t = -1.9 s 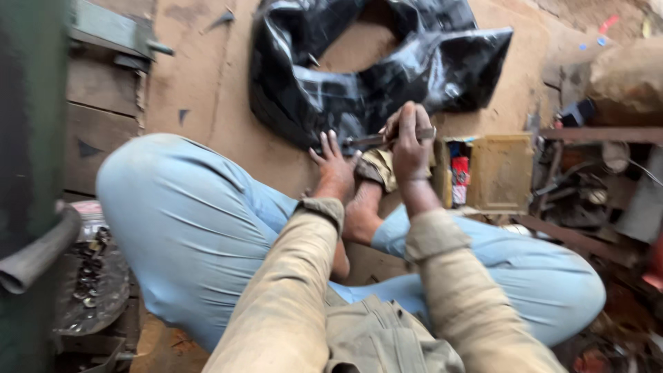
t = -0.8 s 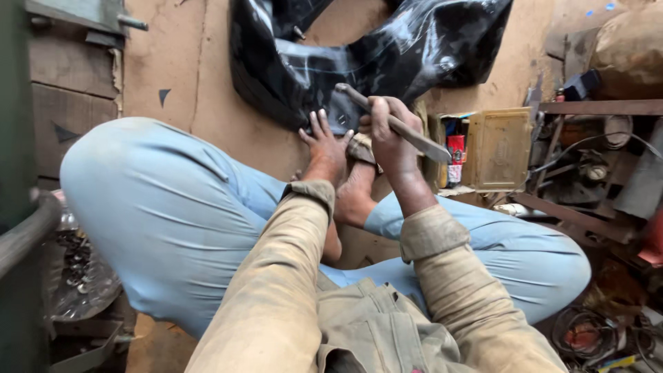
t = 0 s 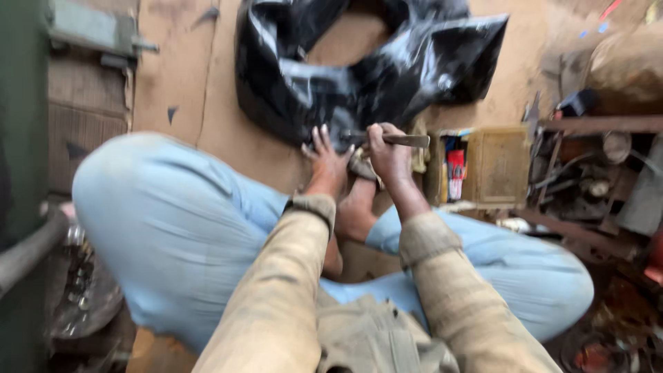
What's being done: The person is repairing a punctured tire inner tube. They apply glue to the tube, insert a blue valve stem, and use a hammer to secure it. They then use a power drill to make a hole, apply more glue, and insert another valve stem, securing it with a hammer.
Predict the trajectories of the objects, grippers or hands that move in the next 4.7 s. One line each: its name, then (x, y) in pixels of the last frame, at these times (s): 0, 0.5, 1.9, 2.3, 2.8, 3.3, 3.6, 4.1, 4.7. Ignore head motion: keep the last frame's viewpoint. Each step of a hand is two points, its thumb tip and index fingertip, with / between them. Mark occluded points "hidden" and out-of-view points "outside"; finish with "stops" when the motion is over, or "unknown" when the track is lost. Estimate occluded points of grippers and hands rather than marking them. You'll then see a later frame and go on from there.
black rubber inner tube: (357, 62) (357, 62) (357, 62) (357, 62) (380, 29) (382, 33) (367, 0) outside (396, 62)
flat metal hammering bar: (388, 139) (399, 152) (414, 211) hidden hidden hidden hidden hidden hidden
left hand: (346, 169)/(351, 143) (351, 160)/(352, 144) (344, 163)/(338, 158) (359, 158)/(332, 177) (464, 147)/(460, 61) (448, 105)/(470, 94) unknown
right hand: (377, 121)/(370, 127) (381, 128)/(373, 133) (413, 229)/(414, 232) (457, 123)/(454, 133) (371, 132)/(373, 127) (461, 138)/(499, 113) (489, 102)/(541, 82) outside (448, 103)/(457, 83)

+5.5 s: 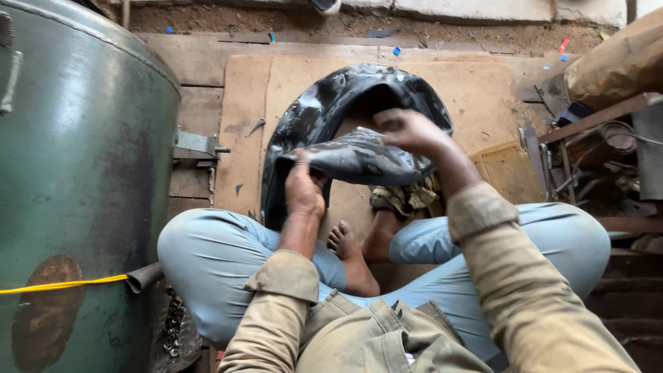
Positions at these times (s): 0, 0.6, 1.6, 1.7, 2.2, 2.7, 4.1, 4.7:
black rubber inner tube: (354, 140) (320, 103) (300, 114) (298, 111) (297, 115) (296, 115) (291, 116) (286, 118)
red power drill: outside outside hidden hidden hidden hidden (496, 200) (382, 214)
left hand: (303, 152)/(315, 150) (332, 48)/(352, 57) (306, 171)/(321, 166) (305, 170)/(321, 168) (295, 173)/(307, 166) (301, 178)/(317, 173) (276, 172)/(289, 162) (265, 180)/(282, 169)
right hand: (380, 145)/(379, 123) (359, 163)/(361, 150) (327, 181)/(335, 189) (331, 179)/(334, 187) (530, 113)/(529, 91) outside (511, 236)/(476, 224) (421, 217)/(396, 239)

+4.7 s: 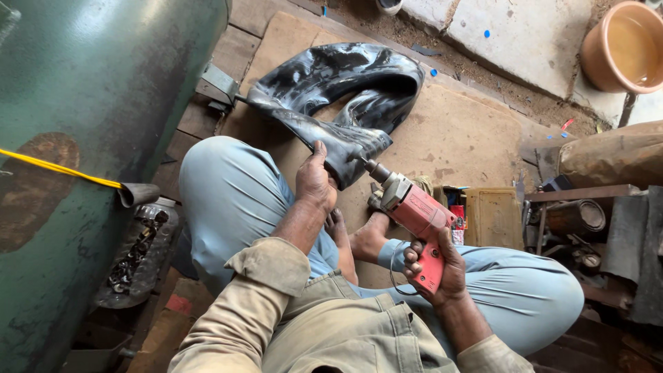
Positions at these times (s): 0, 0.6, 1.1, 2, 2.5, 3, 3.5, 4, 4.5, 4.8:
right hand: (450, 229)/(418, 241) (436, 223)/(409, 242) (438, 224)/(412, 244) (435, 225)/(410, 244) (436, 226)/(411, 246) (434, 225)/(409, 243) (434, 228)/(410, 247) (440, 229)/(415, 247) stops

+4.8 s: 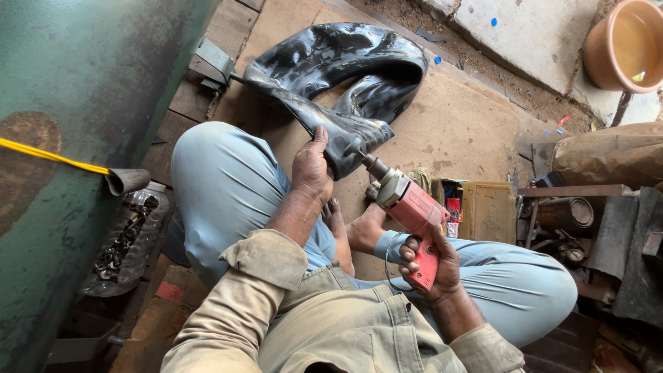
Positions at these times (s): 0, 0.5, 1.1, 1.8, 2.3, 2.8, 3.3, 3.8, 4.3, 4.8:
red power drill: (413, 205) (410, 201) (409, 199) (404, 195) (405, 198) (406, 204) (408, 208) (413, 207) stops

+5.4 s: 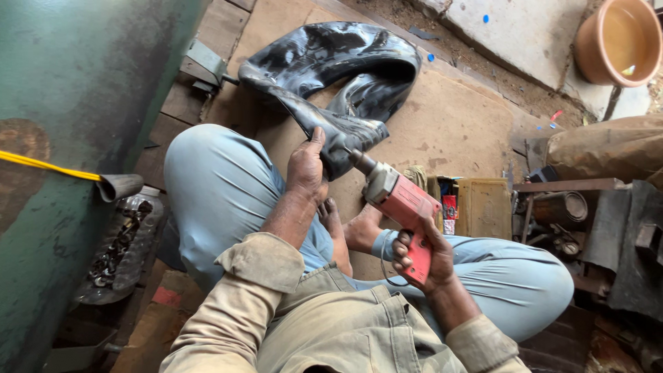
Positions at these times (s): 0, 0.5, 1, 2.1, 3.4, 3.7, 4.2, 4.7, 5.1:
black rubber inner tube: (331, 86) (331, 86) (331, 86) (333, 88) (348, 89) (353, 90) (374, 101) (371, 101) (383, 97)
red power drill: (403, 198) (405, 199) (410, 202) (412, 208) (416, 204) (452, 213) (656, 290) outside outside
left hand: (316, 128)/(333, 128) (316, 127)/(332, 128) (316, 128)/(331, 130) (318, 130)/(333, 133) (320, 132)/(335, 130) (322, 134)/(335, 131) (329, 131)/(344, 128) (323, 133)/(335, 131) (335, 130)/(344, 125)
right hand: (431, 219)/(407, 239) (433, 219)/(408, 239) (438, 223)/(412, 242) (438, 226)/(410, 241) (441, 224)/(412, 236) (478, 235)/(447, 231) (653, 290)/(641, 268) outside outside/(611, 304)

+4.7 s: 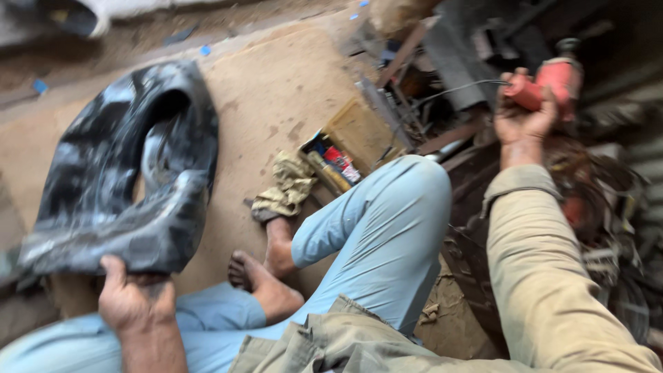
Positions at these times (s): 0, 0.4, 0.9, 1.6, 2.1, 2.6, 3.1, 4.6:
black rubber inner tube: (129, 171) (128, 162) (115, 182) (57, 202) (69, 196) (68, 221) (57, 230) (57, 230)
red power drill: (552, 85) (488, 102) stops
red and white glue tube: (342, 165) (342, 165) (342, 165) (338, 164) (272, 115) (173, 279) (174, 274) (180, 273)
left hand: (103, 256)/(122, 234) (100, 251)/(116, 228) (117, 256)/(137, 239) (73, 274)/(133, 236) (64, 296)/(119, 255) (90, 288)/(129, 265) (147, 293)/(137, 268) (154, 288)/(143, 265)
right hand: (550, 86)/(527, 73) (528, 87)/(493, 115) (339, 136)/(353, 138) (336, 160)/(337, 149) (285, 92)/(283, 81) (206, 282)/(188, 268) (186, 275)/(173, 243) (164, 240)/(187, 265)

